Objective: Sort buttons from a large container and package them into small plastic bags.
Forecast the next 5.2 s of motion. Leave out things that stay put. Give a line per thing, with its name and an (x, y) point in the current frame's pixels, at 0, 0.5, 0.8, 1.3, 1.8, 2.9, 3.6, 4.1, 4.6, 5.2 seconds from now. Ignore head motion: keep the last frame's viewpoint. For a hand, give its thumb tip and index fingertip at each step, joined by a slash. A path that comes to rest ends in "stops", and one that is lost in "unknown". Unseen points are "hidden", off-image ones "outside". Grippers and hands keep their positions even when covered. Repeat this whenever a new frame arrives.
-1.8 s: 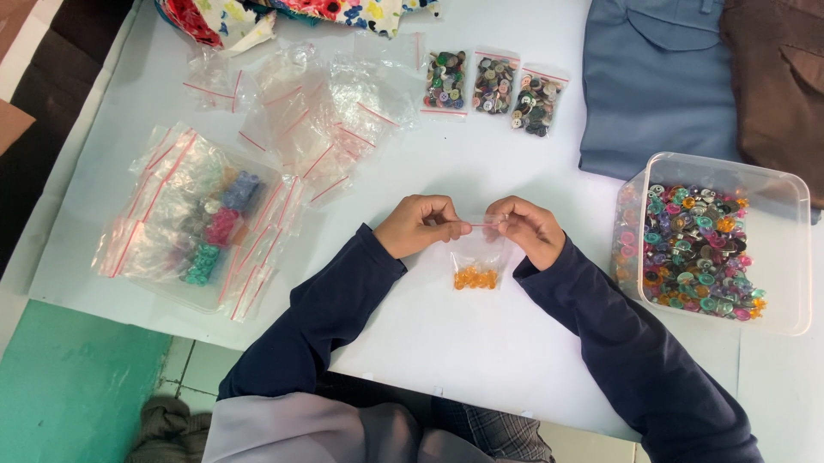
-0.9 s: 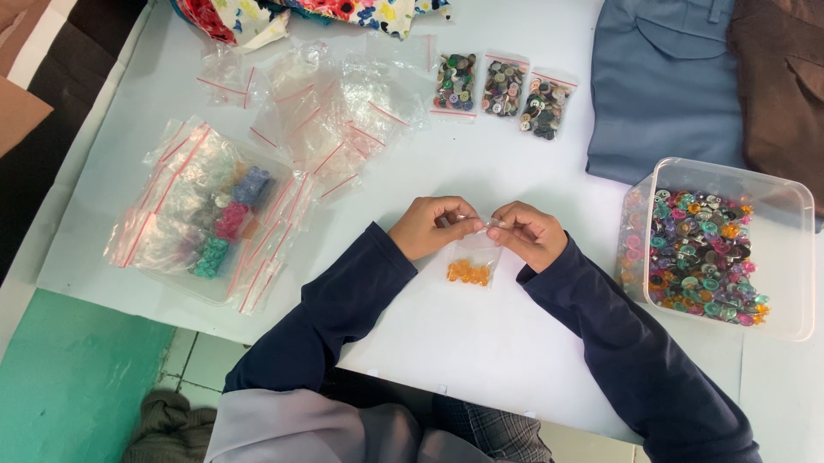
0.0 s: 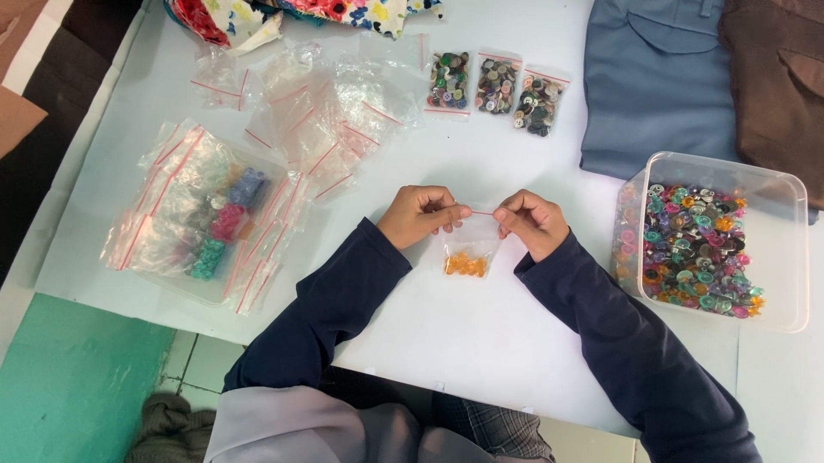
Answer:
small zip bag of orange buttons: (470, 244) (467, 226) (432, 235) (174, 217) (191, 184) (212, 169) (225, 175) stops
left hand: (464, 212)/(456, 222) (455, 220)/(449, 201) (425, 247)/(415, 243) (115, 250)/(125, 247) (143, 220)/(104, 200) (223, 215)/(217, 206) (196, 220)/(185, 213) (406, 263)/(402, 242) (525, 273)/(532, 252) (659, 287)/(702, 210)
right hand: (498, 211)/(501, 220) (476, 232)/(474, 233) (445, 255)/(442, 244) (186, 237)/(168, 196) (222, 176)/(196, 155) (256, 198)/(250, 195) (282, 212)/(276, 207) (401, 268)/(395, 241) (544, 287)/(546, 259) (666, 288)/(717, 197)

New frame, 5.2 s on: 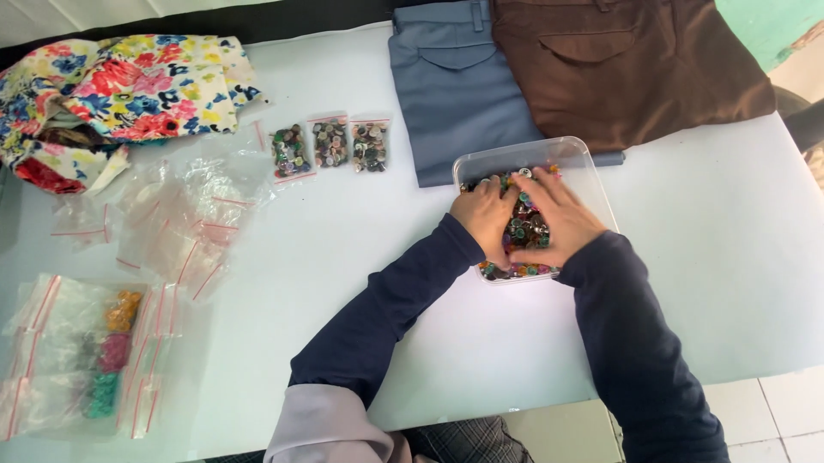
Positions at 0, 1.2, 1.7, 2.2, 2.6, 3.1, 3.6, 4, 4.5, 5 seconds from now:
left hand: (508, 264)/(515, 187) (512, 196)/(522, 181) (511, 257)/(522, 185) (493, 234)/(511, 199) (528, 221)/(536, 159) (510, 264)/(525, 187) (508, 179)/(525, 166) (495, 257)/(501, 225) (508, 208)/(515, 198) (508, 197)/(518, 187)
right hand: (507, 264)/(514, 174) (537, 207)/(532, 178) (506, 275)/(526, 176) (531, 218)/(526, 194) (536, 201)/(537, 170) (520, 245)/(518, 204) (542, 199)/(533, 178) (516, 255)/(512, 219) (531, 221)/(524, 205) (529, 219)/(518, 202)

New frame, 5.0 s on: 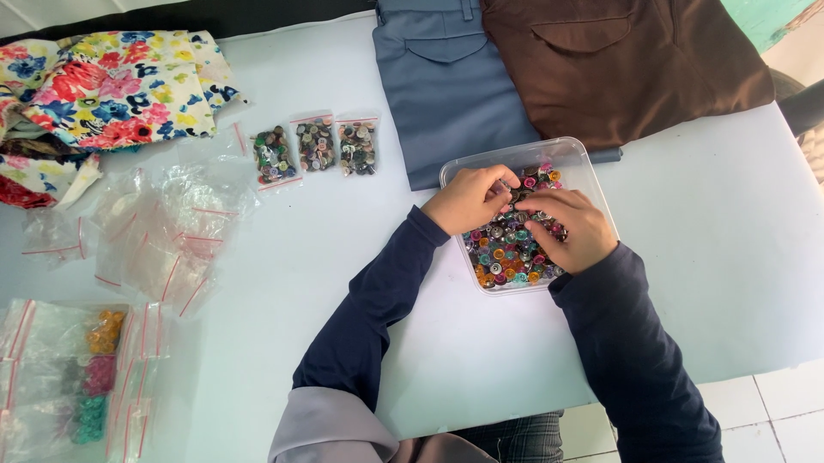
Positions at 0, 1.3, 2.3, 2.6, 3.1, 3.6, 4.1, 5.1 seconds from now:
translucent purple button: hidden hidden hidden (498, 199) (361, 244) (374, 252) (380, 252) hidden
translucent purple button: hidden hidden hidden (568, 195) (481, 225) (411, 249) (425, 241) (430, 236)
left hand: (506, 196)/(515, 185) (513, 238)/(501, 231) (512, 217)/(527, 210) (512, 204)/(524, 191) (364, 248)/(359, 237) (371, 258)/(371, 251) (377, 257)/(377, 249) (387, 251)/(391, 241)
right hand: (529, 220)/(517, 203) (536, 210)/(546, 203) (544, 218)/(552, 205) (564, 195)/(564, 190) (402, 337)/(395, 335) (404, 256)/(402, 248) (415, 249)/(413, 238) (426, 242)/(418, 227)

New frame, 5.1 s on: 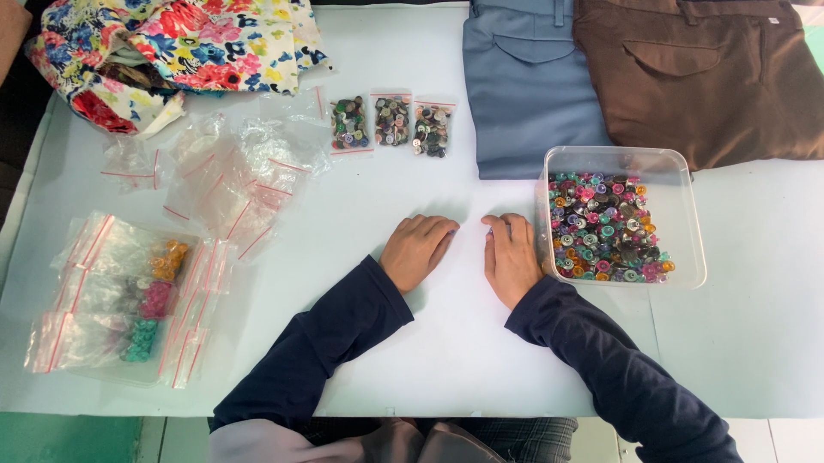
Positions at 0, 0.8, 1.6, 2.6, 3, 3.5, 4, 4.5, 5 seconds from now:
translucent purple button: hidden hidden hidden hidden hidden hidden (399, 215) (392, 222) (386, 227)
left hand: (451, 237)/(456, 228) (569, 254)/(586, 211) (596, 217)/(597, 207) (569, 222)/(576, 222) (577, 219)/(580, 223) (628, 204)/(598, 216) (398, 218)/(406, 201) (395, 226)/(391, 217) (390, 235)/(386, 224)
right hand: (489, 235)/(483, 219) (624, 229)/(612, 207) (597, 229)/(594, 206) (608, 240)/(603, 222) (605, 237)/(598, 225) (614, 214)/(624, 225) (469, 297)/(462, 293) (412, 238)/(410, 234) (417, 231)/(415, 222)

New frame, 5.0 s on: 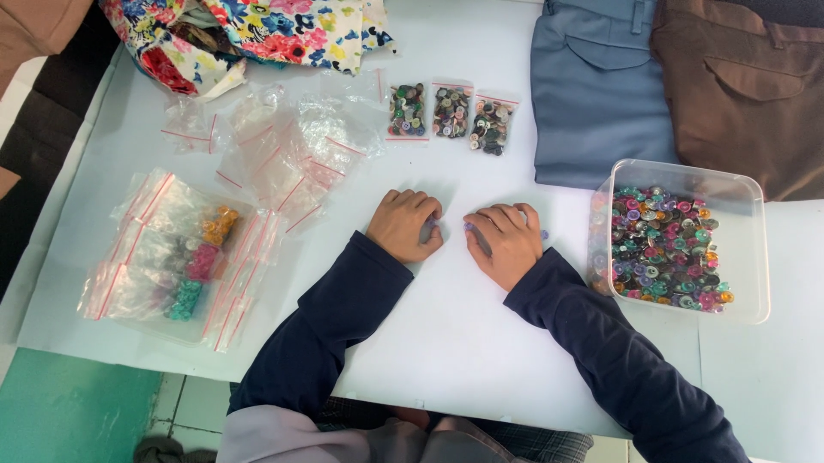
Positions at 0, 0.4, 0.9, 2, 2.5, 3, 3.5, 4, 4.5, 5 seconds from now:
translucent purple button: hidden hidden hidden hidden hidden hidden hidden hidden (666, 227) (629, 223)
left hand: (437, 230)/(435, 218) (438, 232)/(435, 220) (435, 229)/(434, 221) (608, 282)/(647, 234) (622, 242)/(632, 229) (660, 218)/(675, 212) (665, 231)/(676, 204) (676, 237)/(664, 221) (674, 235)/(670, 222) (637, 228)/(642, 220)
right hand: (468, 229)/(467, 220) (487, 236)/(491, 217) (502, 232)/(505, 226) (604, 297)/(626, 243) (625, 257)/(628, 228) (694, 232)/(682, 206) (682, 234)/(661, 209) (666, 218)/(656, 215) (735, 211)/(707, 197) (688, 241)/(666, 219)

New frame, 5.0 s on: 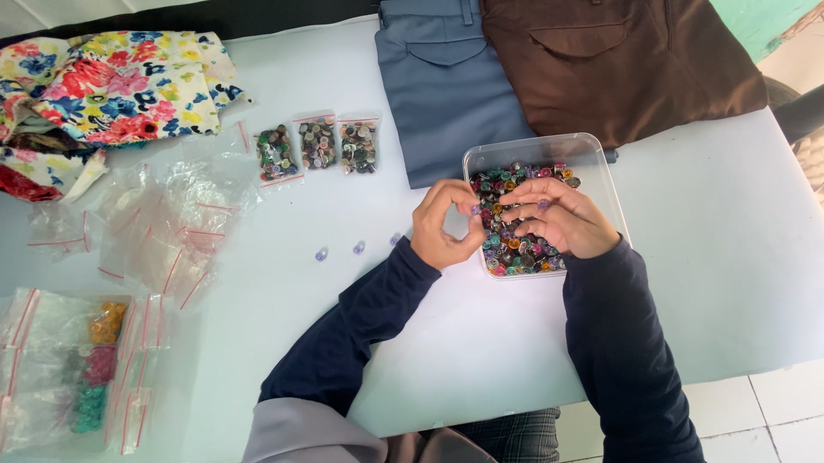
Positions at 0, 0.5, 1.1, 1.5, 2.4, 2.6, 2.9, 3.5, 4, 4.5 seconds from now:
translucent purple button: (475, 210) (405, 274) (400, 257) (396, 253) hidden hidden hidden (405, 255) hidden hidden
translucent purple button: (545, 205) (495, 225) (441, 248) (434, 246) (435, 246) (436, 247) (437, 247) (439, 247) hidden hidden
left hand: (479, 213)/(478, 206) (406, 272)/(396, 271) (402, 263)/(387, 238) (397, 264)/(394, 231) (403, 260)/(404, 237) (407, 267)/(407, 237) (442, 274)/(445, 253) (509, 242)/(507, 230) (518, 215)/(504, 220) (521, 213)/(518, 210)
right hand: (538, 208)/(515, 193) (443, 278)/(443, 272) (437, 251)/(426, 236) (434, 252)/(424, 226) (431, 251)/(423, 231) (417, 265)/(413, 240) (454, 296)/(454, 296) (509, 266)/(510, 215) (539, 220)/(530, 203) (542, 222)/(534, 196)

